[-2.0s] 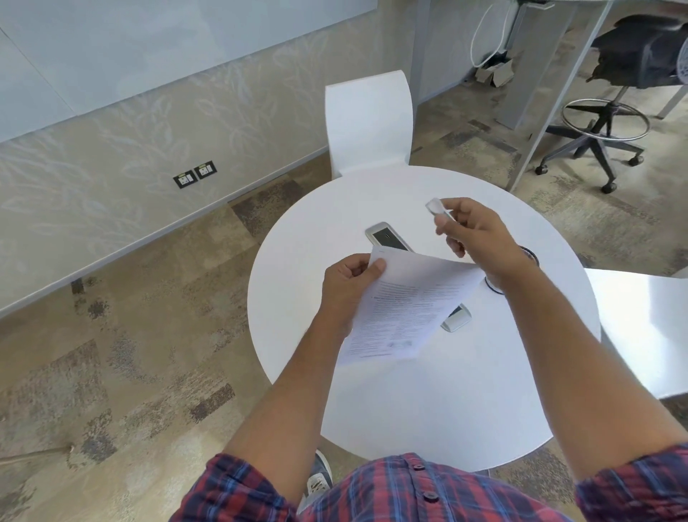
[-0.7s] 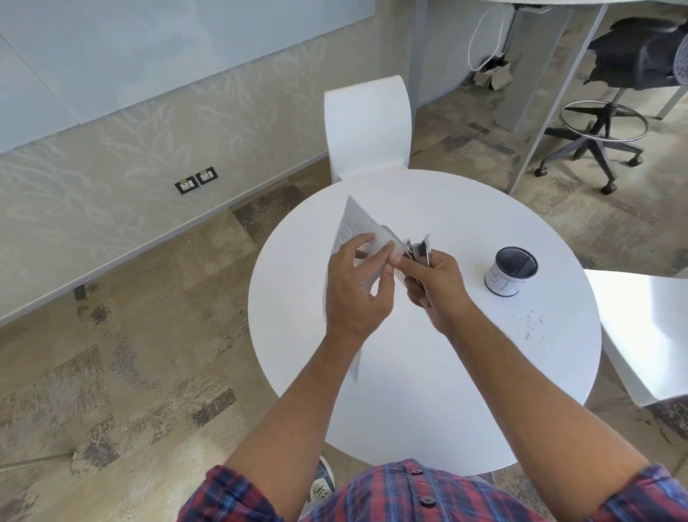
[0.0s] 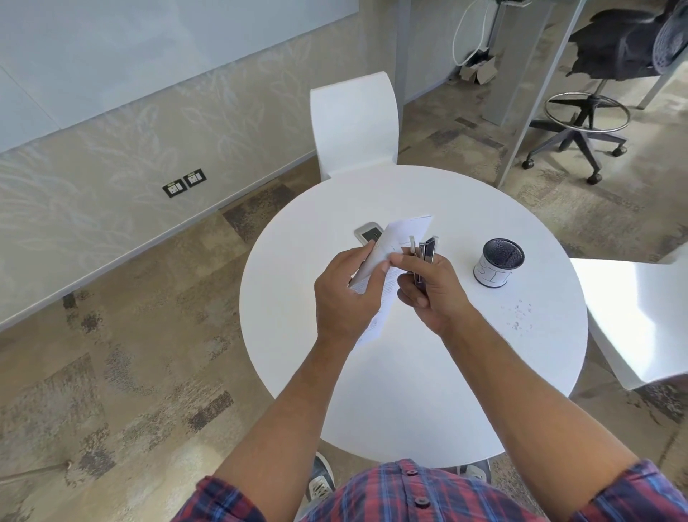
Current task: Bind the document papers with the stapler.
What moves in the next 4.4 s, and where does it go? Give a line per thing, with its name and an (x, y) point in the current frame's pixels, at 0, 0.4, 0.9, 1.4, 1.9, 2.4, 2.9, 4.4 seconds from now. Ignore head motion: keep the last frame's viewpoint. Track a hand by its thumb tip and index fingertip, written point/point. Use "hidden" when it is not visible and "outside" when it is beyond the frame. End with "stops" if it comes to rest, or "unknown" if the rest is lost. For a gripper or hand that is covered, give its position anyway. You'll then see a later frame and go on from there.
printed document papers: (389, 258) (390, 260) (371, 307) (349, 308) (338, 319) (329, 323) (323, 319) (319, 318)
small metal stapler: (424, 255) (425, 254) (441, 263) (407, 313) (392, 303) (375, 302) (367, 308) (393, 303)
left hand: (378, 264)/(370, 247) (382, 267)/(373, 247) (338, 277)/(345, 284) (324, 292)/(330, 283) (305, 311)/(307, 308) (295, 347)/(288, 337) (285, 347)/(283, 338) (394, 308)/(402, 299)
right hand: (391, 261)/(403, 265) (393, 261)/(406, 266) (414, 258)/(417, 257) (383, 319)/(399, 322) (375, 311)/(384, 311) (361, 311)/(366, 314) (359, 312)/(364, 319) (400, 313)/(400, 318)

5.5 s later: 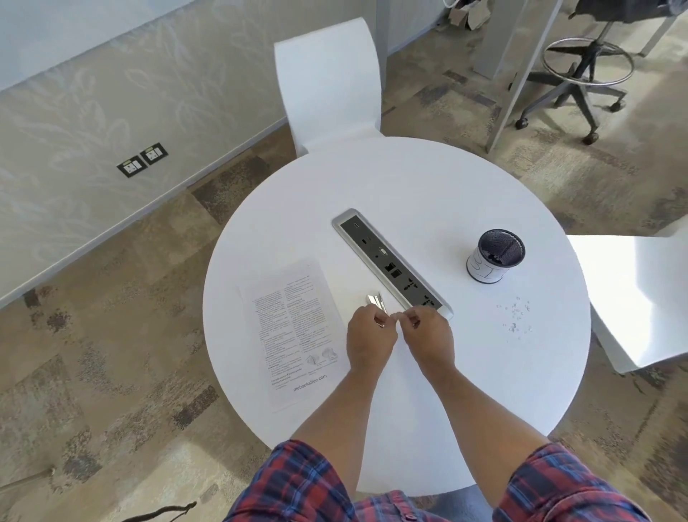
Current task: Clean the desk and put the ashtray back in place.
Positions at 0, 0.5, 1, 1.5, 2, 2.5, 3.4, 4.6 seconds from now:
black-rimmed ashtray cup: (496, 255) (496, 255) (498, 252) (508, 255) (533, 262) (578, 299) (631, 373) (610, 370)
left hand: (394, 314)/(387, 322) (473, 297)/(456, 278) (508, 279)/(479, 233) (523, 276)/(495, 233) (550, 284)/(534, 233) (600, 324)/(590, 266) (514, 319)/(491, 289) (578, 348)/(576, 325)
right hand: (404, 317)/(403, 324) (490, 289)/(486, 287) (517, 272)/(513, 255) (533, 278)/(516, 268) (549, 297)/(544, 276) (560, 323)/(608, 290) (610, 386)/(667, 362) (588, 376)/(634, 353)

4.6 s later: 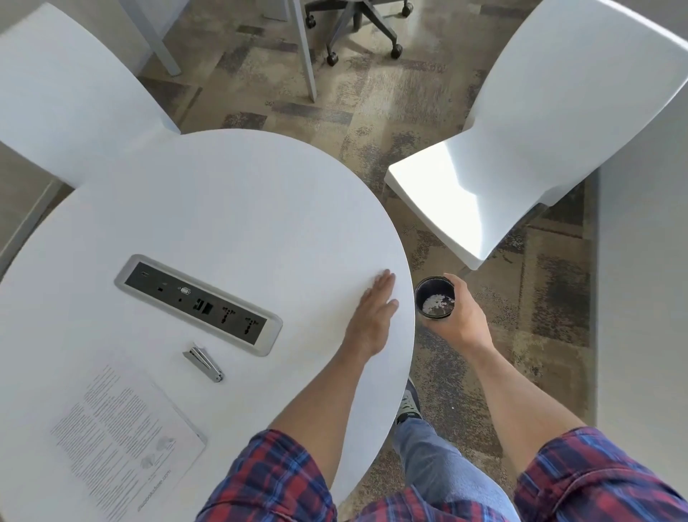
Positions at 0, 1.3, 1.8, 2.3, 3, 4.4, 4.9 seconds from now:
black-rimmed ashtray cup: (435, 299) (425, 308) (425, 308) (424, 310) (421, 312) (422, 291) (428, 302)
left hand: (392, 303)/(390, 275) (357, 288)/(350, 259) (406, 317)/(412, 281) (377, 350)/(348, 313) (418, 322)/(405, 282) (437, 311)/(439, 280) (405, 345)/(386, 301)
right hand: (418, 318)/(444, 276) (420, 327)/(427, 288) (420, 325)/(423, 292) (417, 329)/(425, 289) (416, 324)/(420, 289) (426, 314)/(429, 283) (420, 324)/(431, 280)

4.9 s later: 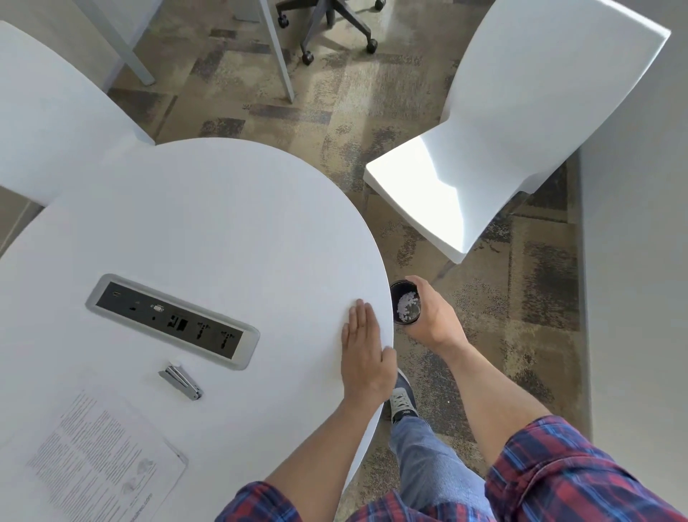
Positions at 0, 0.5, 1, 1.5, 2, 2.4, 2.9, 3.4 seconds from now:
black-rimmed ashtray cup: (406, 302) (412, 308) (430, 298) (325, 280) (254, 273) (245, 261) (256, 253) (254, 249)
left hand: (382, 349)/(363, 305) (403, 332)/(411, 318) (371, 334)/(359, 308) (349, 326)/(299, 265) (283, 293)/(238, 274) (270, 280)/(226, 256) (240, 282)/(232, 246) (246, 294)/(219, 243)
right hand: (399, 325)/(407, 280) (404, 328)/(417, 286) (404, 314)/(440, 270) (309, 311)/(329, 245) (273, 291)/(267, 241) (269, 280)/(265, 272) (273, 262)/(269, 259) (268, 266)/(266, 230)

